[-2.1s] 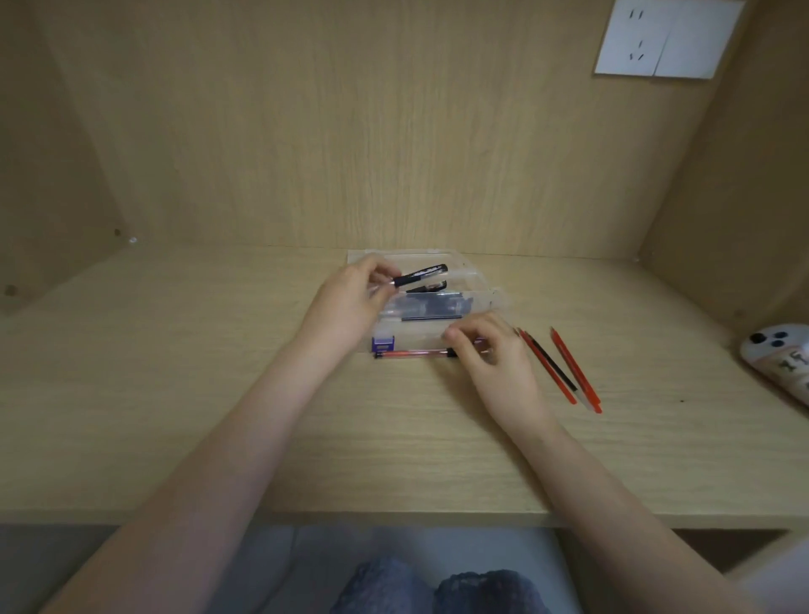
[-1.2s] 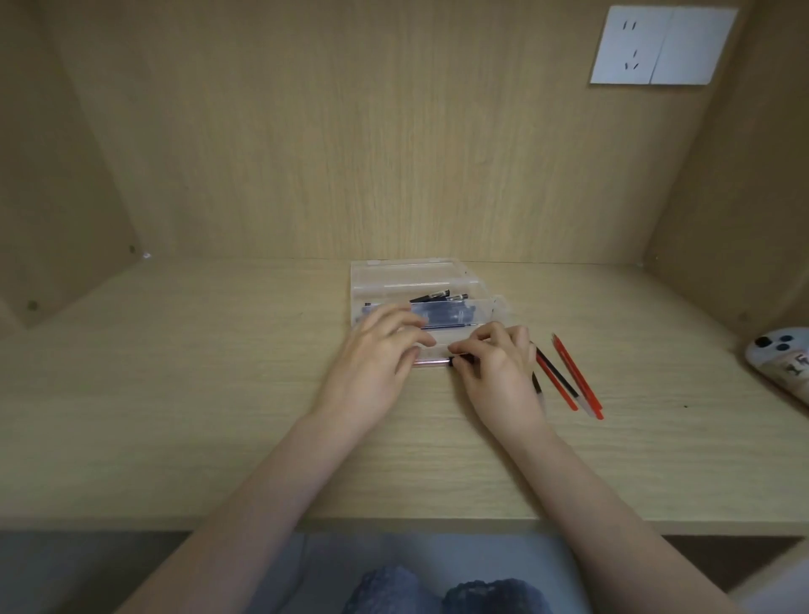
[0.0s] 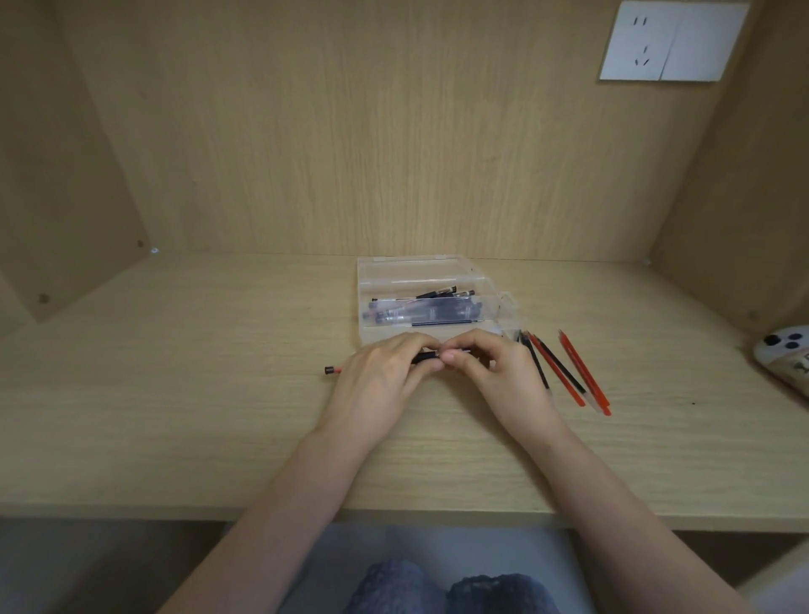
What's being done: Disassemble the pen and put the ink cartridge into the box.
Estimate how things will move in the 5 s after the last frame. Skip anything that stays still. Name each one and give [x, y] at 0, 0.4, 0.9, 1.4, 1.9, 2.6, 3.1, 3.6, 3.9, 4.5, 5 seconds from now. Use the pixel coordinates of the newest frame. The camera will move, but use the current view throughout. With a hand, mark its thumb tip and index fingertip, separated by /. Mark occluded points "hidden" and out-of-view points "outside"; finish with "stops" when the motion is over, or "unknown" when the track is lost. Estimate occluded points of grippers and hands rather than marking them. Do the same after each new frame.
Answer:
clear pen with black grip: [389, 362] [365, 365] [381, 365] [384, 361] [394, 358] [394, 360] [393, 360] [384, 355] [388, 352] [390, 341] [400, 345]
clear pen cap with black clip: [458, 352] [454, 350] [439, 369] stops
small metal pen tip cone: hidden [427, 348] [434, 355] [440, 362] [442, 360] [447, 353] hidden hidden hidden hidden [432, 375]
red ink cartridge: hidden hidden hidden hidden hidden hidden hidden [441, 339] [451, 332] [437, 295] [447, 298]
left hand: [444, 360]/[441, 344] [436, 354]/[429, 345] [424, 363]/[416, 346] [436, 368]/[429, 360] [437, 361]/[423, 341] [429, 357]/[418, 355] [430, 358]/[417, 356] [418, 347]/[414, 336] [410, 345]/[432, 330] [377, 354]/[422, 299] [389, 351]/[432, 301]
right hand: [440, 353]/[436, 350] [456, 345]/[450, 344] [430, 370]/[432, 346] [436, 365]/[439, 360] [436, 365]/[440, 357] [442, 353]/[443, 345] [446, 347]/[443, 330] [469, 332]/[463, 325] [488, 312]/[480, 316] [448, 349]/[450, 352] [432, 364]/[435, 345]

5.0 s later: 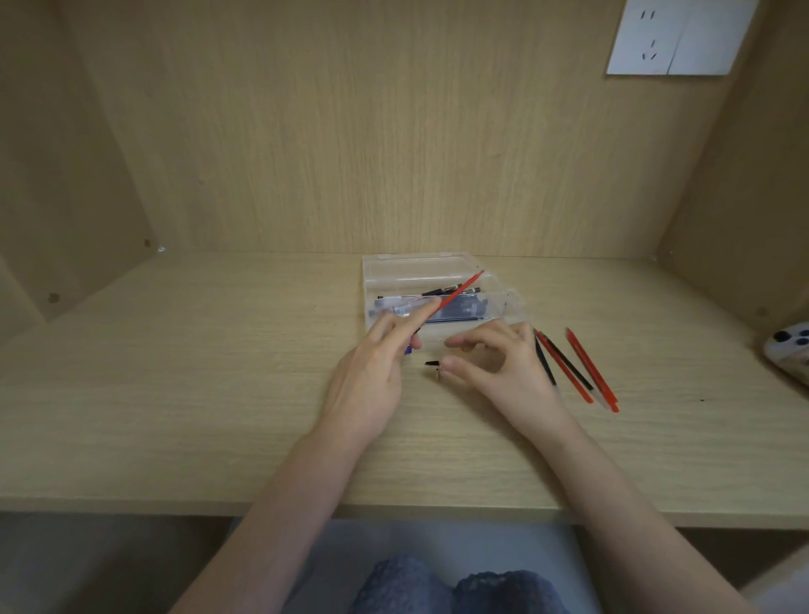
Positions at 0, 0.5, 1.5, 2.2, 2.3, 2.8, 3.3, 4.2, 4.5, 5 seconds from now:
clear pen with black grip: [407, 342] [408, 345] [402, 344] [401, 344] [402, 346] [401, 345] [399, 343] [387, 352] [400, 346] [398, 345]
red ink cartridge: [454, 295] [532, 300] hidden hidden hidden [551, 398] stops
black ink cartridge: hidden hidden hidden hidden [466, 338] [465, 311] [491, 314] [488, 315] [438, 330] [440, 327]
left hand: [396, 348]/[439, 298] [418, 347]/[438, 292] [416, 345]/[431, 312] [416, 345]/[428, 311] [418, 346]/[429, 313] [417, 344]/[426, 309] [414, 344]/[429, 321] stops
right hand: [439, 361]/[442, 342] [547, 287]/[539, 294] [459, 306]/[468, 320] [453, 311]/[470, 339] [451, 311]/[479, 337] [478, 307]/[475, 296] [527, 297]/[511, 299] [524, 297]/[506, 302] [449, 349]/[442, 330] [438, 370]/[434, 364]

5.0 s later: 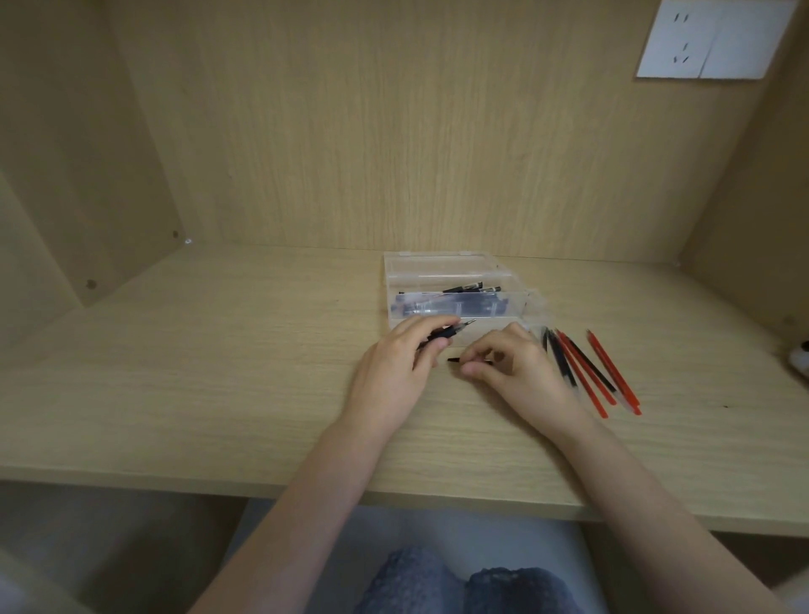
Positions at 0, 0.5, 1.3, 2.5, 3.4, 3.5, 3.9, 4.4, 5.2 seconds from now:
clear pen with black grip: [423, 341] [423, 350] [432, 355] [429, 352] [416, 344] [416, 346] [416, 347] [424, 355] [446, 283]
clear pen cap with black clip: [458, 361] [458, 361] [458, 361] [458, 361] [485, 341] [490, 336] [488, 337] [473, 352] [486, 274]
small metal pen tip cone: [461, 370] [492, 333] [483, 345] [479, 342] [468, 332] [469, 335] [468, 334] hidden hidden
left hand: [445, 341]/[459, 319] [453, 348]/[465, 332] [461, 355]/[473, 339] [460, 355]/[470, 340] [448, 341]/[452, 327] [448, 343]/[455, 329] [448, 344]/[455, 330] [452, 358]/[460, 343] [444, 289]/[463, 274]
right hand: [461, 366]/[458, 360] [495, 331]/[492, 325] [496, 320]/[478, 335] [486, 328]/[477, 335] [491, 339]/[482, 337] [504, 329]/[490, 330] [502, 327]/[490, 330] [481, 349]/[471, 344] [517, 315]/[496, 316]

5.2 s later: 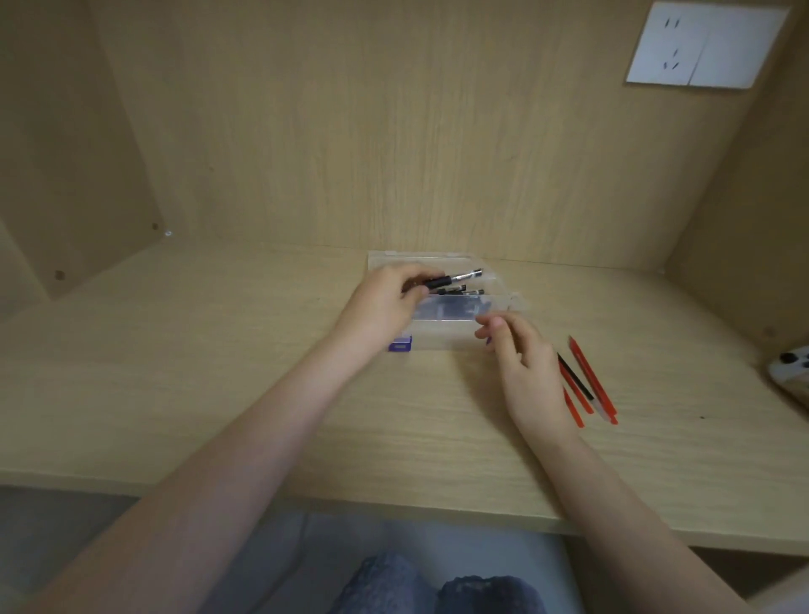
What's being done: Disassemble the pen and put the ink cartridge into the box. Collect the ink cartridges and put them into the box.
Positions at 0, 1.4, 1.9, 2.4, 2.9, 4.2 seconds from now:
bunch of red and black ink cartridges: [580, 380] [580, 380] [520, 368] [505, 386] [484, 402] [446, 328]
left hand: [423, 291]/[443, 276] [445, 382]/[455, 361] [548, 383]/[496, 353] [500, 381]/[487, 360] [472, 393]/[465, 380] [427, 294]/[436, 298]
right hand: [495, 319]/[475, 320] [601, 333]/[588, 319] [568, 398]/[523, 379] [514, 387]/[508, 361] [483, 393]/[491, 396] [474, 319]/[470, 327]

